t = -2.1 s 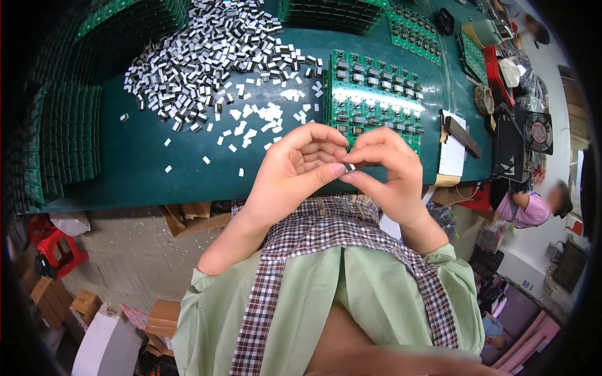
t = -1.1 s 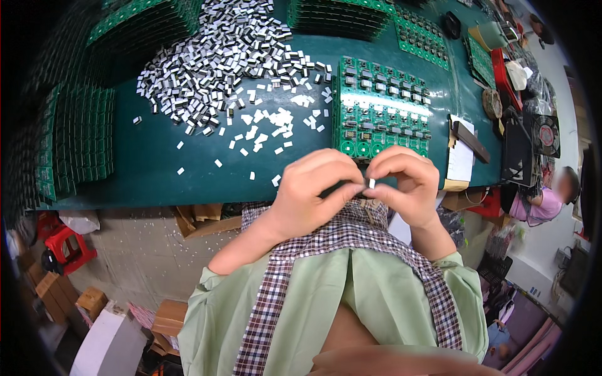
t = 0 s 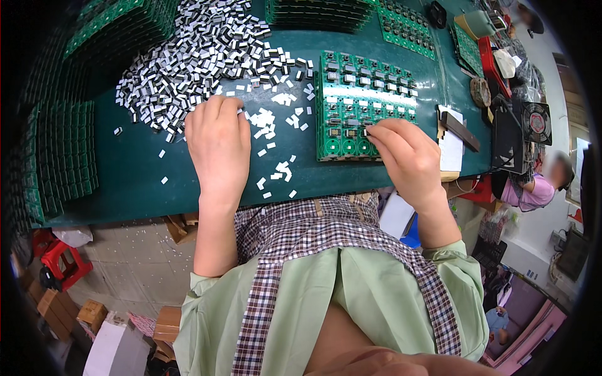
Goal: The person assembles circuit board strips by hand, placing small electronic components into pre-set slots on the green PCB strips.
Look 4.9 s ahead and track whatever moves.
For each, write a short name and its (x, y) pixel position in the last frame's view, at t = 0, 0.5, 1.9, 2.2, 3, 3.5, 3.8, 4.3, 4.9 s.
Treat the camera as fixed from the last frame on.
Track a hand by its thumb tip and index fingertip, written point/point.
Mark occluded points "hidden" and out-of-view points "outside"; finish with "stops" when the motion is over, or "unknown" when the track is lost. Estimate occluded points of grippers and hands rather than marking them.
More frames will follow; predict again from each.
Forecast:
small black and white display component: hidden (315, 142) (385, 135) stops
small black and white display component: hidden hidden hidden hidden (293, 122) (309, 134) (344, 164) (357, 177) (367, 189)
left hand: (235, 115)/(237, 104) (305, 148)/(305, 131) (245, 116)/(237, 94) (229, 118)/(229, 102) (291, 137)/(289, 116) (310, 151)/(309, 127) (342, 174)/(345, 148) (346, 179)/(345, 168) (352, 188)/(357, 181)
right hand: (376, 139)/(374, 129) (373, 140)/(374, 129) (391, 141)/(392, 132) (388, 140)/(388, 131) (390, 139)/(386, 131) (385, 141)/(384, 132) (353, 181)/(360, 157) (352, 183)/(356, 168) (357, 194)/(364, 178)

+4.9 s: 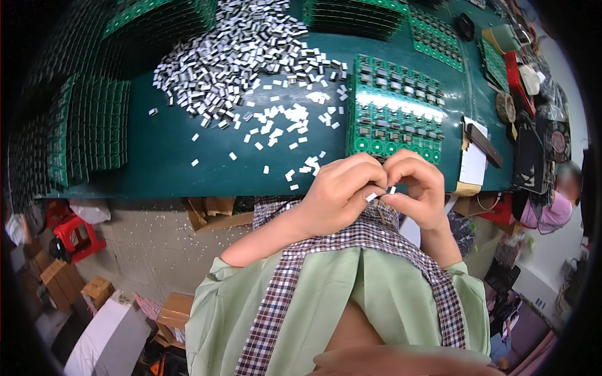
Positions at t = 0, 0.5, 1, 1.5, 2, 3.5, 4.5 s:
small black and white display component: (390, 190) (389, 175) (426, 142) (416, 140) (417, 139) hidden hidden
left hand: (376, 188)/(381, 181) (371, 178)/(375, 170) (240, 119)/(237, 107) (256, 126)/(259, 115) (268, 124)/(270, 114) (294, 128)/(292, 123) (183, 135)/(182, 130)
right hand: (380, 194)/(388, 178) (386, 179)/(396, 169) (430, 149)/(433, 140) (421, 146)/(423, 139) (423, 146)/(425, 139) (431, 156)/(432, 147) unknown

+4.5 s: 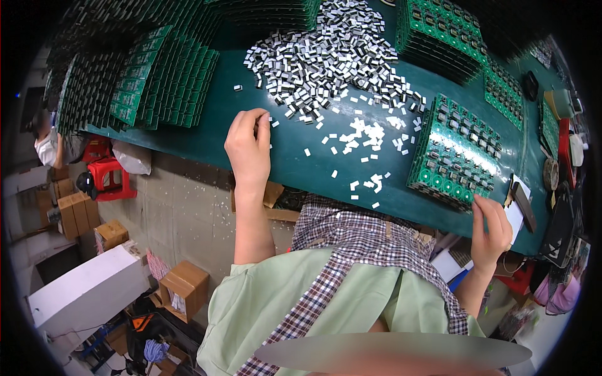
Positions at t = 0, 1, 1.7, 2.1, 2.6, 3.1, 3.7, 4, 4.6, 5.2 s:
left hand: (264, 116)/(264, 112) (357, 160)/(364, 121) (416, 195)/(428, 163) (355, 68)/(353, 38) (357, 19)/(359, 7) (259, 25)/(252, 18) (393, 123)/(398, 100) (468, 232)/(481, 219) (469, 232)/(487, 219) (469, 234)/(484, 226)

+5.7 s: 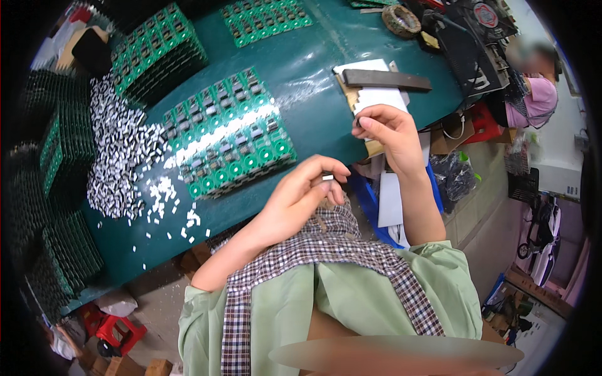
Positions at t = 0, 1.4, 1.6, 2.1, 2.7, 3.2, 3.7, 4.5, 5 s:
small black and white display component: (327, 177) hidden hidden hidden (192, 227) (203, 232) (205, 229) (208, 229) (214, 231)
left hand: (330, 186)/(344, 173) (240, 229)/(248, 225) (224, 223)/(235, 216) (195, 221)/(203, 216) (197, 224)/(202, 208) (207, 226)/(209, 208) (209, 224)/(209, 202) (215, 227)/(211, 202) (214, 228)/(212, 214)
right hand: (363, 120)/(358, 114) (254, 232)/(241, 224) (239, 223)/(228, 216) (228, 216)/(216, 205) (229, 214)/(217, 203) (224, 225)/(210, 218) (225, 229)/(212, 219) (231, 223)/(216, 215) (228, 225)/(218, 215)

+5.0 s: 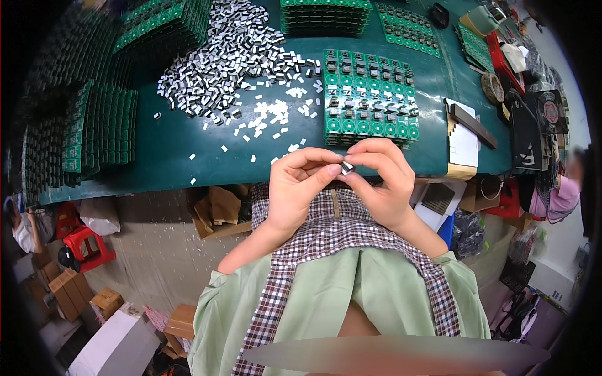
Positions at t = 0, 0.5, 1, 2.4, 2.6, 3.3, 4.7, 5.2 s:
small black and white display component: (346, 167) (348, 187) (357, 195) (405, 124) stops
small black and white display component: hidden hidden hidden hidden hidden (351, 146) (378, 164) (427, 123)
left hand: (333, 168)/(335, 155) (337, 192)/(338, 178) (347, 197)/(346, 190) (164, 120)/(164, 107) (164, 124)/(162, 110) (348, 132)/(349, 113) (365, 170)/(365, 156) (251, 116)/(250, 104)
right hand: (343, 173)/(350, 157) (345, 197)/(347, 179) (353, 203)/(360, 188) (412, 130)/(412, 122) (410, 129)/(411, 122) (357, 166)/(351, 147) (371, 172)/(379, 158) (428, 130)/(433, 120)

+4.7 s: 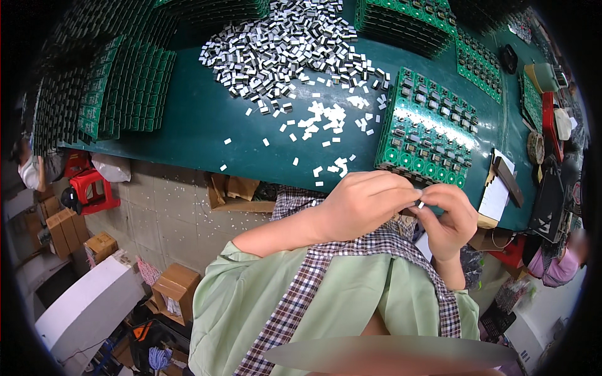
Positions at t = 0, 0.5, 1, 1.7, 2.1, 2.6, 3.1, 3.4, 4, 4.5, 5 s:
stack of green circuit board panels: (433, 127) (433, 127) (433, 127) (433, 127) (429, 130) outside outside outside stops
small black and white display component: (420, 203) (473, 172) (463, 169) (461, 170) hidden hidden hidden hidden hidden hidden hidden
small black and white display component: hidden hidden hidden hidden hidden hidden hidden hidden (366, 113) (397, 141) (396, 154)
left hand: (406, 205)/(412, 195) (303, 111)/(304, 98) (286, 109)/(289, 98) (301, 110)/(298, 92) (391, 166)/(381, 103) outside outside outside (357, 120)/(361, 106) (383, 140)/(385, 129) (382, 156)/(389, 138)
right hand: (410, 207)/(423, 198) (472, 179)/(480, 172) (466, 178)/(470, 171) (461, 187)/(478, 162) (431, 185)/(471, 140) (442, 23)/outside (459, 4)/(444, 4) (458, 7)/(437, 2) (409, 136)/(415, 99) (394, 149)/(401, 132) (396, 161)/(404, 145)

